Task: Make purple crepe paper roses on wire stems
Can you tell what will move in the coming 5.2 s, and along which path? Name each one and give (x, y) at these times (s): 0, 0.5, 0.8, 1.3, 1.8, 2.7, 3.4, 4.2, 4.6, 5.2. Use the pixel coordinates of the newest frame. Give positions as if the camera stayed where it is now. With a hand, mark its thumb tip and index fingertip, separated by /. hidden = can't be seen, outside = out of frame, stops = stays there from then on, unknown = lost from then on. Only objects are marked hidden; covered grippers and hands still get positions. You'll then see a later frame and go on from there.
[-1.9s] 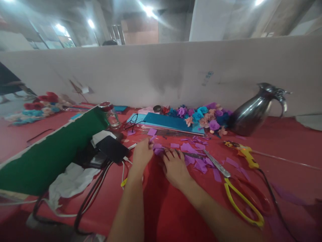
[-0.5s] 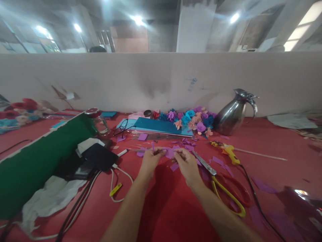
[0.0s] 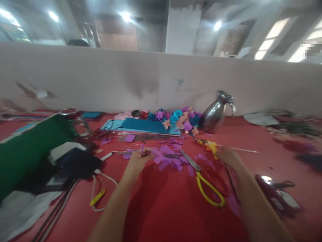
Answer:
yellow hot glue gun: (212, 147) (216, 140) (200, 148) (175, 164) (168, 168) (170, 165) (174, 161) (202, 155) (218, 151) (218, 151)
wire stem with purple paper bud: (142, 148) (144, 151) (144, 152) (146, 154) (146, 154) (147, 154) (149, 154) (150, 151) (156, 156) (158, 151)
purple crepe paper petal: (157, 158) (154, 165) (153, 168) (153, 169) (152, 169) (152, 168) (152, 169) (159, 160) (163, 157) (172, 147)
left hand: (158, 155)/(156, 154) (154, 162)/(152, 163) (153, 166)/(150, 165) (151, 167)/(150, 166) (150, 168)/(150, 167) (150, 172)/(150, 169) (149, 171)/(150, 168) (155, 158)/(156, 151) (158, 160)/(162, 151) (159, 152)/(159, 156)
right hand: (218, 153)/(216, 152) (214, 148)/(215, 151) (200, 148)/(199, 150) (176, 174)/(182, 176) (171, 176)/(171, 174) (172, 173)/(171, 165) (175, 167)/(173, 161) unknown

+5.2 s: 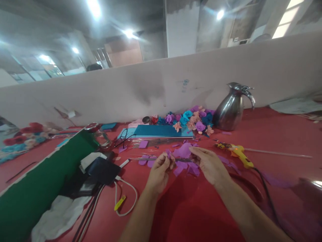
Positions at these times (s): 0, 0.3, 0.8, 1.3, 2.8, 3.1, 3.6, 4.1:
wire stem with purple paper bud: (169, 155) (171, 152) (176, 154) (177, 155) stops
purple crepe paper petal: (184, 151) (182, 152) (182, 153) (181, 155) (179, 153) stops
left hand: (170, 157)/(171, 160) (174, 158)/(173, 161) (177, 161)/(174, 163) (178, 161)/(177, 159) (178, 160)/(177, 158) (178, 162)/(176, 161) (176, 160)/(173, 157) (178, 161)/(174, 159)
right hand: (190, 148)/(189, 152) (187, 150)/(185, 151) (186, 151)/(184, 152) (185, 153)/(182, 153) (185, 159)/(180, 156) (180, 161)/(179, 159) (180, 163)/(176, 157) (185, 162)/(180, 157)

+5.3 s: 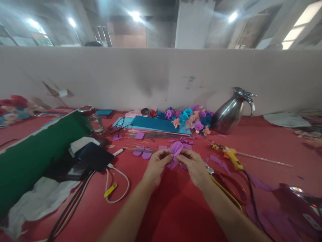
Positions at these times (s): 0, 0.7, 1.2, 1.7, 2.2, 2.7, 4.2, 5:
right hand: (175, 155)/(174, 150) (177, 154)/(177, 153) (179, 152)/(179, 151) (177, 154)/(177, 155) (176, 154)/(178, 155) (174, 155)/(175, 155) (175, 159)/(176, 160) (172, 159)/(172, 157)

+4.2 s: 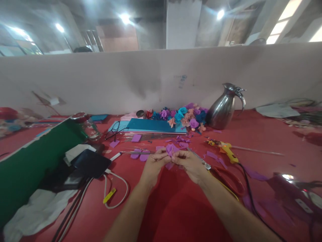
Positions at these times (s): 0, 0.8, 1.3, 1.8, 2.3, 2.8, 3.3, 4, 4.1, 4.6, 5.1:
wire stem with purple paper bud: (171, 151) (168, 149) (165, 151) (161, 151) (162, 147) (162, 147) (133, 139) (130, 145) (129, 144) (119, 146) (123, 147)
left hand: (173, 158)/(173, 157) (168, 154)/(168, 155) (168, 158)/(167, 156) (166, 156)/(162, 157) (167, 155)/(165, 156) (165, 152)/(164, 153) (137, 143)/(134, 147) (137, 147)/(135, 147) (138, 147)/(136, 147) (138, 148)/(137, 147) (138, 152)/(137, 151)
right hand: (170, 159)/(173, 160) (168, 159)/(168, 157) (166, 162)/(167, 161) (165, 161)/(166, 161) (167, 159)/(166, 160) (170, 158)/(172, 152) (178, 150)/(177, 159) (146, 164)/(147, 163) (146, 164)/(147, 164) (147, 161)/(146, 163) (149, 156)/(146, 158)

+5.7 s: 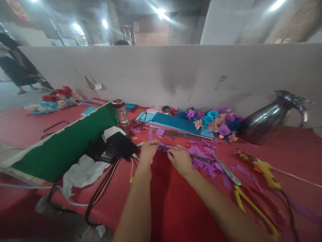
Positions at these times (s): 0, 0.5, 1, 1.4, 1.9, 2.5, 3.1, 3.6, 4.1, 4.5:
yellow hot glue gun: (262, 166) (262, 166) (262, 166) (262, 166) (264, 163) (237, 162) (211, 175) (209, 176) (212, 180) (216, 179)
wire stem with purple paper bud: (150, 135) (154, 136) (165, 137) (173, 139) (181, 146) (172, 149) (177, 150) (178, 150) stops
purple crepe paper petal: (164, 148) (167, 149) (174, 149) (188, 158) (186, 165) (182, 167) stops
left hand: (161, 145)/(161, 142) (162, 149)/(163, 143) (180, 151)/(180, 145) (190, 155)/(188, 153) (190, 162)/(188, 161) (181, 164)/(180, 164) (180, 165)/(180, 166) (180, 168)/(180, 167) stops
right hand: (169, 153)/(167, 154) (172, 148)/(168, 149) (179, 146)/(175, 145) (202, 159)/(200, 151) (262, 168)/(261, 169) (228, 172)/(229, 170) (210, 186)/(212, 180) (208, 187)/(209, 183) (211, 188)/(213, 185) (216, 187)/(217, 182)

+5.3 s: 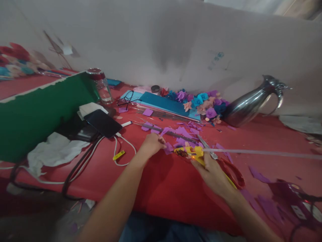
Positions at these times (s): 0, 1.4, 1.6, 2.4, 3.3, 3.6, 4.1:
yellow hot glue gun: (195, 153) hidden (211, 143) (244, 142) stops
wire stem with purple paper bud: (166, 131) (165, 131) (166, 131) (175, 127) (183, 122) (185, 124) (189, 124)
purple crepe paper petal: (169, 148) (168, 148) (169, 148) (181, 141) (195, 128) stops
left hand: (164, 148)/(165, 146) (164, 148)/(165, 146) (164, 147)/(165, 146) (176, 138)/(179, 139) (184, 128)/(183, 129) (186, 130)/(181, 132) (190, 133)/(183, 132)

